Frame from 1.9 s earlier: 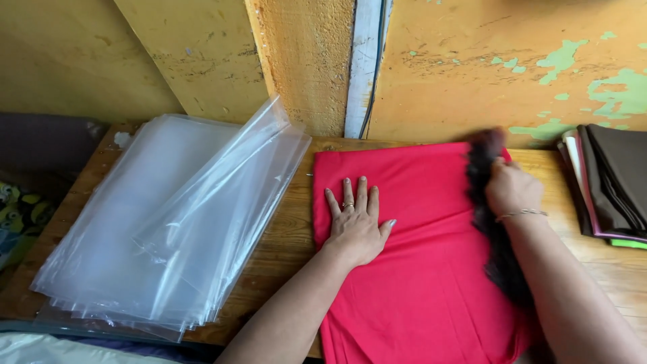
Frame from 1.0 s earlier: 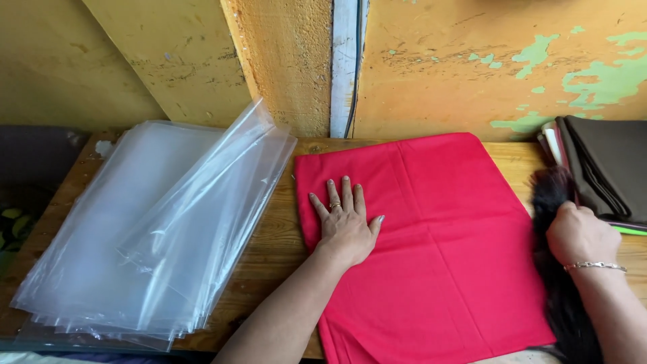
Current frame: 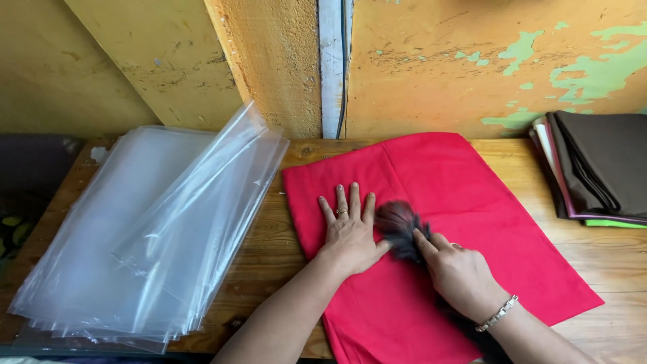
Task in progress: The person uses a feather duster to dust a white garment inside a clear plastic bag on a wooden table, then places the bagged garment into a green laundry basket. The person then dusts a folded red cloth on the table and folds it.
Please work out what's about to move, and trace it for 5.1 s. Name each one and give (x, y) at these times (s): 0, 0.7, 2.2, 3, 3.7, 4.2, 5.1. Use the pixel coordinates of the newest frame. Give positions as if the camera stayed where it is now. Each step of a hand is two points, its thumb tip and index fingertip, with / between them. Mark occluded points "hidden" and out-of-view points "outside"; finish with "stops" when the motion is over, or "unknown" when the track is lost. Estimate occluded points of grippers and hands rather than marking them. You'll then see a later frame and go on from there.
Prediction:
red zippered cloth cover: (430, 217) (422, 259) (448, 242) (442, 228) (443, 252) (396, 263) (435, 260)
black feather duster: (443, 283) (442, 271) (503, 243) (499, 217) (497, 223) (430, 235) (532, 186)
left hand: (397, 238)/(371, 192) (392, 243)/(376, 225) (368, 207)/(357, 188) (323, 208)/(315, 213) (395, 326)/(410, 304) (377, 200)/(379, 191) (378, 215)/(371, 197)
right hand: (439, 254)/(426, 226) (439, 237)/(426, 213) (504, 248)/(499, 215) (501, 219)/(503, 186) (499, 220)/(498, 185) (431, 230)/(420, 198) (529, 194)/(536, 158)

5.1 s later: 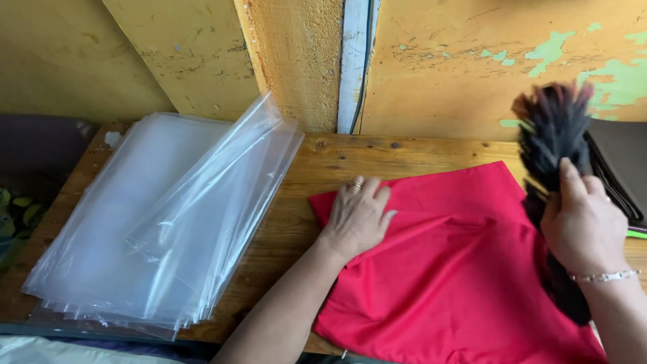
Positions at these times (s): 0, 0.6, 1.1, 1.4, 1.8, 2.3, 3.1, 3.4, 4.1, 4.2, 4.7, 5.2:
red zippered cloth cover: (450, 263) (406, 243) (441, 257) (432, 248) (434, 253) (417, 227) (413, 212) (395, 206) (439, 208) (428, 213) (405, 203) (404, 198)
black feather duster: (556, 192) (476, 265) (492, 233) (486, 235) (462, 257) (558, 206) (579, 219) stops
left hand: (394, 214)/(386, 196) (388, 203)/(346, 196) (397, 209)/(386, 192) (378, 206)/(365, 177) (422, 241)/(406, 205) (377, 223)/(370, 187) (387, 266)/(394, 263) (351, 221)/(351, 212) (461, 256)/(448, 206) (442, 243)/(432, 195) (447, 294)/(427, 268) (419, 271)/(398, 265)
right hand: (550, 201)/(559, 164) (492, 275)/(473, 238) (491, 233)/(486, 200) (494, 232)/(486, 218) (464, 242)/(456, 209) (554, 215)/(565, 188) (496, 236)/(500, 243) (448, 250)/(460, 264) (493, 202)/(495, 182) (489, 206)/(488, 189) (460, 246)/(457, 226) (460, 229)/(458, 221)

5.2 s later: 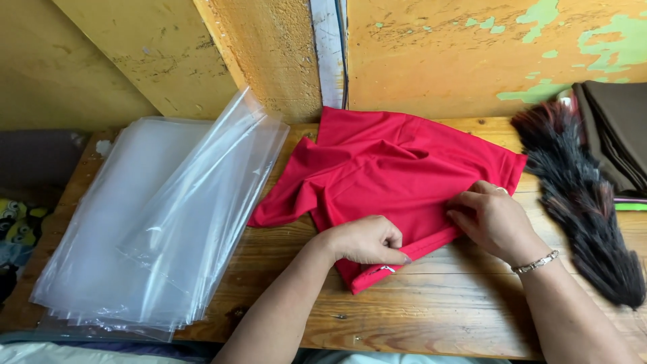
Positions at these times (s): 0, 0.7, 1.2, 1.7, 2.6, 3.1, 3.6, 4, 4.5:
red zippered cloth cover: (389, 187) (388, 171) (392, 173) (384, 179) (386, 177) (386, 194) (396, 216) (421, 210) (426, 193)
left hand: (405, 262)/(383, 257) (411, 208)/(392, 226) (407, 223)/(393, 232) (355, 219)/(328, 217) (399, 223)/(399, 224) (366, 172)/(371, 175) (403, 192)/(390, 187) (362, 208)/(370, 187) (386, 187)/(373, 190)
right hand: (451, 214)/(449, 206) (402, 239)/(412, 240) (437, 216)/(440, 212) (535, 173)/(547, 177) (414, 229)/(415, 224) (408, 290)/(416, 282) (462, 216)/(442, 200) (502, 202)/(487, 194) (482, 192)/(496, 152)

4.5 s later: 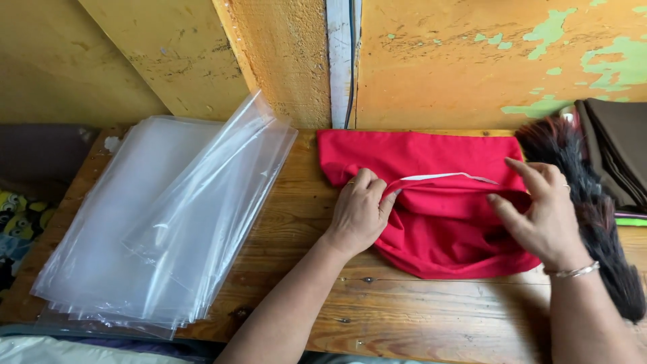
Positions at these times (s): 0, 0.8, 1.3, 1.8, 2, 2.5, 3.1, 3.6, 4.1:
red zippered cloth cover: (435, 202) (450, 215) (450, 208) (421, 212) (429, 204) (433, 210) (430, 208) (421, 197) (429, 201)
left hand: (395, 194)/(381, 197) (421, 236)/(404, 211) (375, 183)/(372, 196) (393, 180)/(367, 187) (388, 191)/(363, 197) (386, 218)/(360, 223) (402, 213)/(398, 202) (423, 216)/(409, 214) (420, 242)/(419, 237)
right hand: (490, 203)/(504, 165) (474, 203)/(488, 169) (396, 260)/(407, 264) (446, 239)/(463, 199) (497, 205)/(492, 206) (538, 178)/(530, 171) (412, 254)/(436, 253) (425, 239)/(433, 237) (473, 205)/(470, 191)

